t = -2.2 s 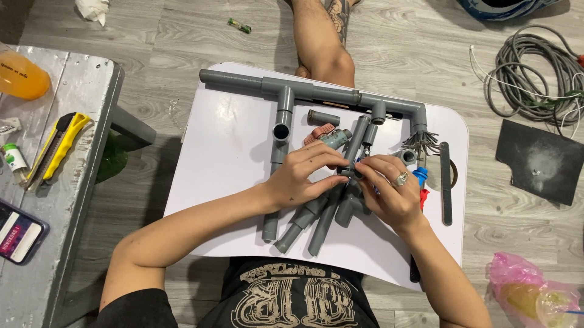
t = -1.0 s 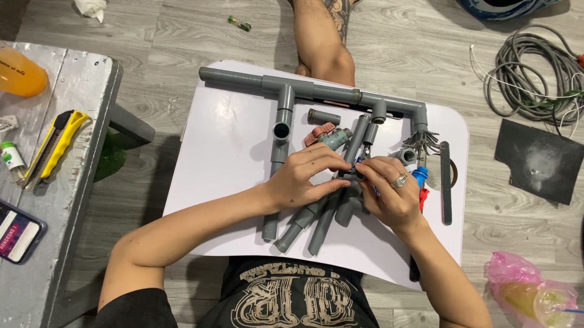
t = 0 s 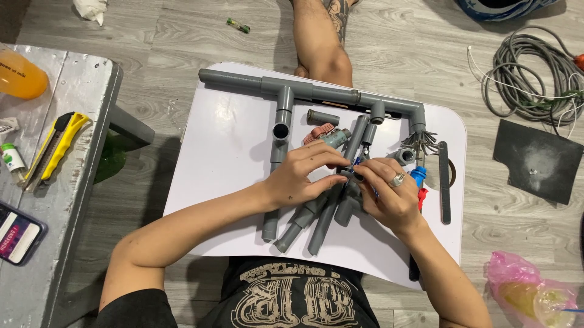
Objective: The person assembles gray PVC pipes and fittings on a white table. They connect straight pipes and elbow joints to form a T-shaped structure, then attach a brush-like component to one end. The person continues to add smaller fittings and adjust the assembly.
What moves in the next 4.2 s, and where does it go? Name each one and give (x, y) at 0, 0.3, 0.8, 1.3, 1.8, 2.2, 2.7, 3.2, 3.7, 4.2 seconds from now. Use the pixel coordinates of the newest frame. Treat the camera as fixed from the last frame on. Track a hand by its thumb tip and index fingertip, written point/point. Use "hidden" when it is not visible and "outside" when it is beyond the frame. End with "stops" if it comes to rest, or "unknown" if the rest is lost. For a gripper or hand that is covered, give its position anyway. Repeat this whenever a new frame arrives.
left hand: (344, 175)/(348, 164) (343, 169)/(350, 158) (340, 175)/(342, 167) (338, 176)/(342, 174) (337, 179)/(341, 176) (339, 180)/(343, 171) (341, 172)/(350, 154) (341, 169)/(351, 161) stops
right hand: (357, 169)/(355, 167) (359, 167)/(360, 161) (350, 180)/(354, 171) (348, 181)/(351, 172) (348, 183)/(353, 175) (349, 180)/(353, 170) (356, 173)/(355, 164) (353, 176)/(354, 165) stops

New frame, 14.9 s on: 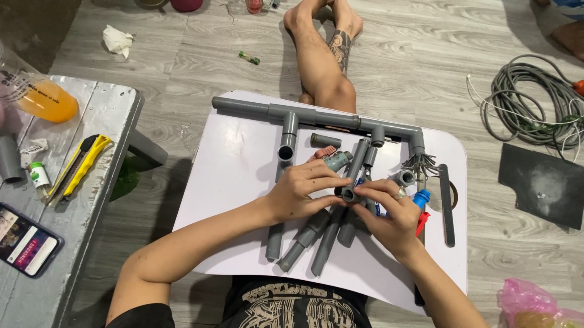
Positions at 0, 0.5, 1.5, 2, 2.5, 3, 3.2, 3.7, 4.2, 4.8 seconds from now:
small gray PVC sleeve: (339, 191) (340, 189) (345, 192) (346, 195) (346, 197) (346, 193) (348, 192) (353, 192) (351, 197) (346, 200)
left hand: (344, 198)/(349, 184) (345, 199)/(350, 184) (345, 199)/(347, 186) (348, 203)/(348, 188) (341, 207)/(346, 194) (341, 203)/(346, 190) (341, 202)/(347, 189) (346, 203)/(352, 191) (348, 211)/(348, 193) (341, 208)/(347, 199)
right hand: (353, 198)/(357, 189) (353, 197)/(357, 184) (351, 201)/(355, 186) (352, 199)/(353, 190) (351, 209)/(351, 192) (353, 206)/(352, 182) (352, 204)/(352, 181) (356, 206)/(355, 180) (353, 205)/(357, 190) (345, 213)/(353, 196)

